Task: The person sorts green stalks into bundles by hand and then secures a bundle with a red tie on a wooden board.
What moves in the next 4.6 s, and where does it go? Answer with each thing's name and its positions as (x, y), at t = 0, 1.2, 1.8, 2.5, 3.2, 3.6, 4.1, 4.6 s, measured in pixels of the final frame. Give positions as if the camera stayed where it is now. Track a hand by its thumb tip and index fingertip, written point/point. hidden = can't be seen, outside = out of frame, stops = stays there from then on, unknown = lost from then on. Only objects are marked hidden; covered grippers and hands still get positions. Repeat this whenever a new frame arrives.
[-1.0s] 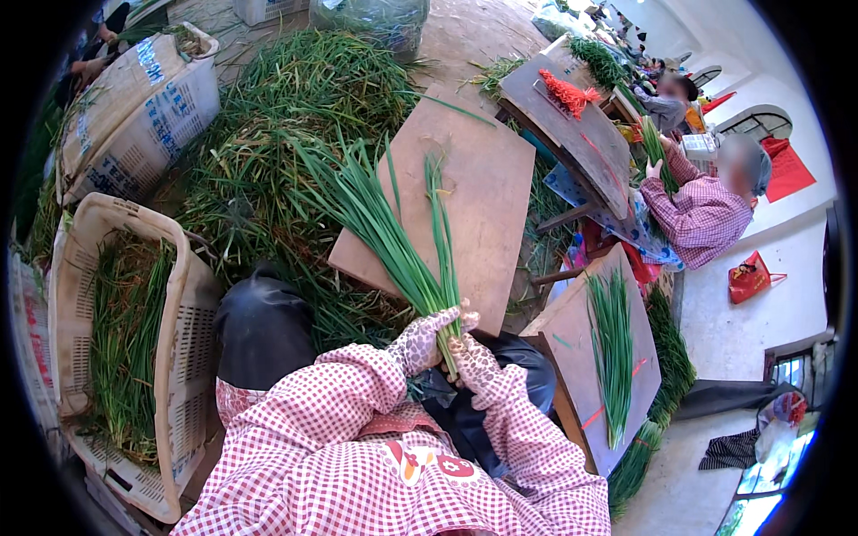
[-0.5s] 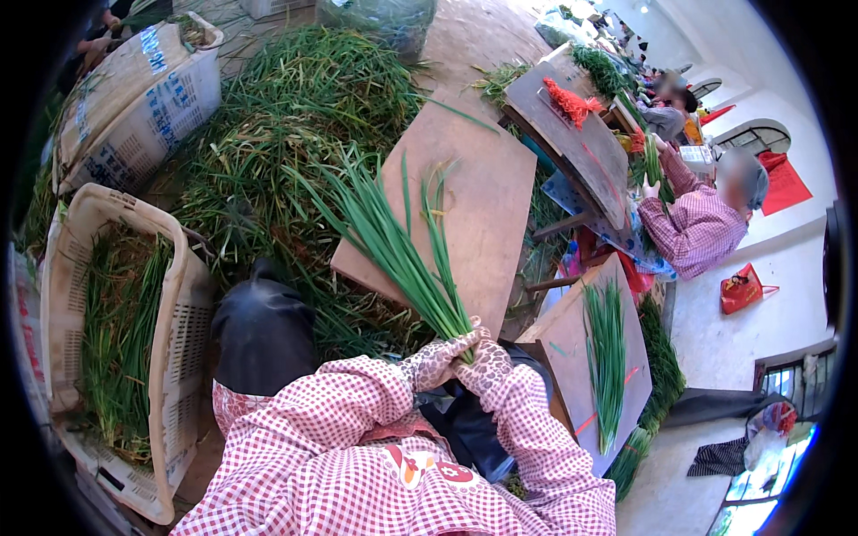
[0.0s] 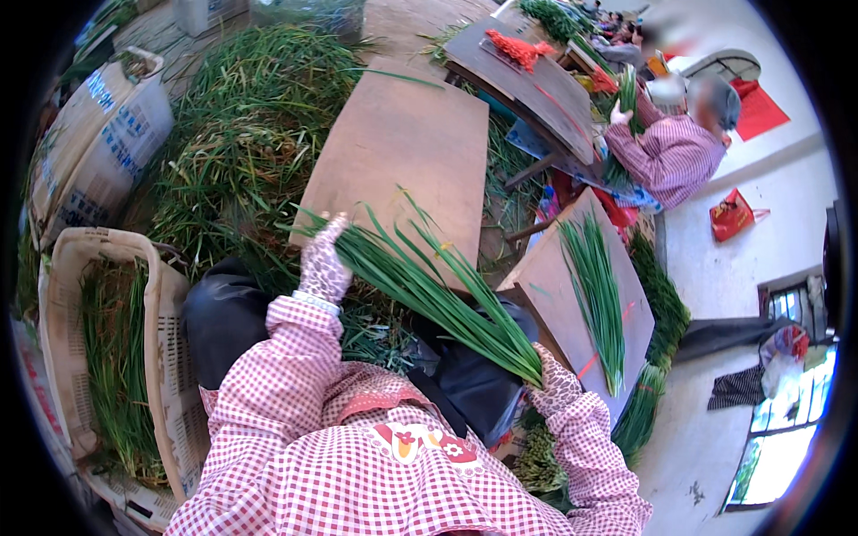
bunch of long green stalks: (436, 297) (458, 322) (547, 279) (635, 230) (596, 302) (585, 294) (590, 299) (582, 306)
left hand: (362, 242)/(355, 217) (438, 321)/(426, 315) (291, 259)/(292, 256) (299, 291)/(301, 277) (321, 318)/(321, 305) (371, 371)/(364, 362) (556, 272)/(570, 268) (583, 253)/(589, 251)

